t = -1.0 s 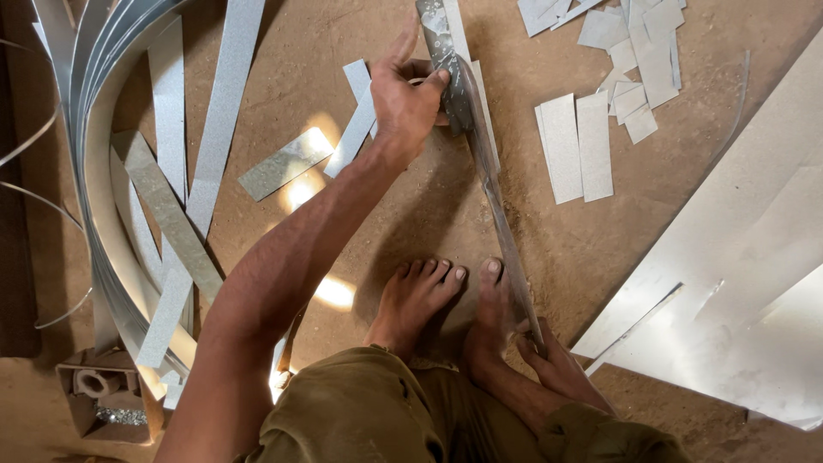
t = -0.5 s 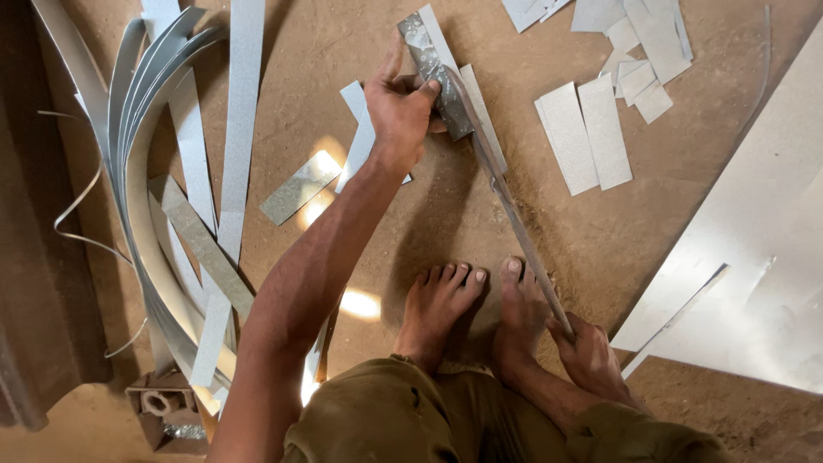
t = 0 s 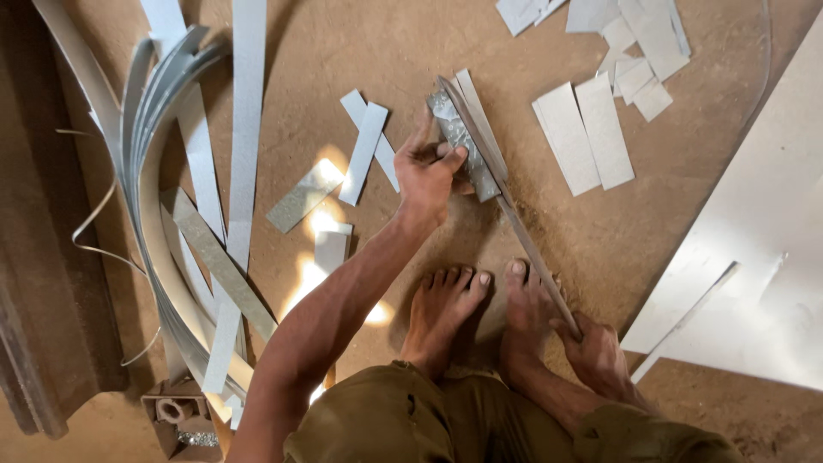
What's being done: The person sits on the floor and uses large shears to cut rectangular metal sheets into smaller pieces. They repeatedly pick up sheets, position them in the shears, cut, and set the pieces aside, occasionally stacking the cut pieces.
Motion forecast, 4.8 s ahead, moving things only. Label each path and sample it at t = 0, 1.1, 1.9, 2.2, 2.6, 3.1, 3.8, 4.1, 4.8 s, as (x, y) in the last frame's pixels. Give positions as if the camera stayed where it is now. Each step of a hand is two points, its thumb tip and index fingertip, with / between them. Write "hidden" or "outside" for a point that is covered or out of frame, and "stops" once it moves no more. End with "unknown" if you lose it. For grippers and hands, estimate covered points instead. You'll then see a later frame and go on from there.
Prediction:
large rusty metal shears: (507, 203) (493, 188) (493, 188) (493, 188) (493, 188) (499, 195) (502, 194) (502, 194) (478, 198)
dark mottled metal template strip: (463, 144) (368, 143) (476, 223) (480, 226) (432, 130) (396, 46) (430, 73) (441, 99) (370, 136)
rectangular silver metal sheet: hidden (369, 123) (361, 152) (361, 152) (361, 152) (361, 152) (361, 152) (361, 152) hidden
rectangular silver metal sheet: (603, 131) (587, 157) (496, 223) (497, 222) (450, 124) (410, 41) (436, 48) (441, 58) (403, 89)
left hand: (459, 150)/(424, 106) (357, 159)/(352, 145) (466, 231)/(454, 184) (473, 232)/(459, 185) (425, 139)/(413, 111) (380, 27)/(358, 11) (429, 87)/(389, 35) (441, 114)/(404, 67) (362, 150)/(364, 106)
right hand: (553, 323)/(570, 331) (588, 182)/(594, 173) (486, 285)/(494, 225) (494, 284)/(494, 230) (536, 297)/(564, 261) (566, 347)/(571, 329) (562, 335)/(567, 339) (563, 332)/(567, 323) (557, 320)/(574, 316)

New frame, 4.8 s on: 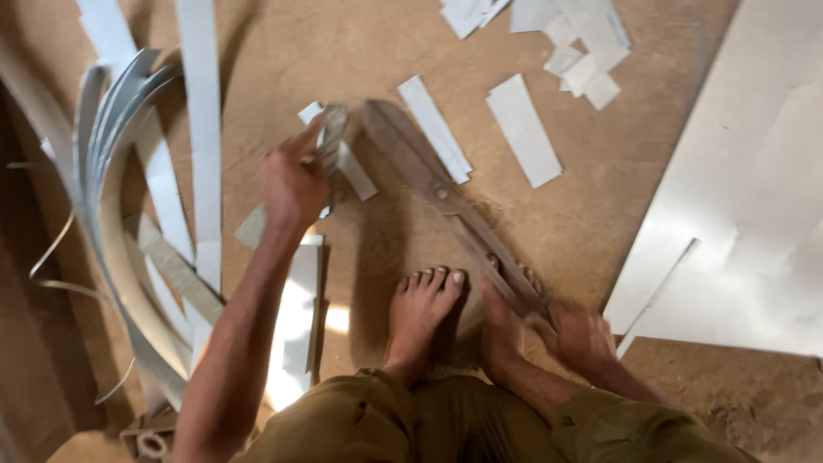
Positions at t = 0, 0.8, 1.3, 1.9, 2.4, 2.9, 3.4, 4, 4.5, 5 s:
large rusty metal shears: (444, 197) (411, 150) (411, 150) (411, 150) (459, 191) (461, 189) (469, 189) (468, 192) (470, 207) (451, 200)
dark mottled metal template strip: (331, 144) (323, 149) (452, 221) (443, 221) (345, 86) (344, 62) (382, 72) (387, 83) (426, 148) (322, 163)
rectangular silver metal sheet: (355, 96) (325, 127) (308, 178) (308, 178) (308, 178) (308, 178) (308, 178) (308, 178) hidden hidden
rectangular silver metal sheet: (526, 130) (534, 122) (470, 219) (452, 226) (338, 97) (329, 71) (347, 63) (354, 64) (345, 96) (333, 143)
left hand: (324, 159)/(322, 115) (320, 167)/(304, 148) (443, 222)/(436, 186) (438, 231)/(413, 185) (340, 92)/(301, 54) (317, 42)/(305, 32) (379, 81)/(332, 38) (387, 90)/(343, 46) (427, 155)/(393, 117) (313, 176)/(309, 135)
right hand: (532, 309)/(549, 304) (528, 143)/(550, 118) (471, 234)/(465, 212) (461, 278)/(468, 211) (530, 311)/(559, 274) (536, 321)/(553, 306) (544, 321)/(547, 311) (542, 308)/(556, 321) (544, 312)/(553, 311) (547, 248)/(561, 242)

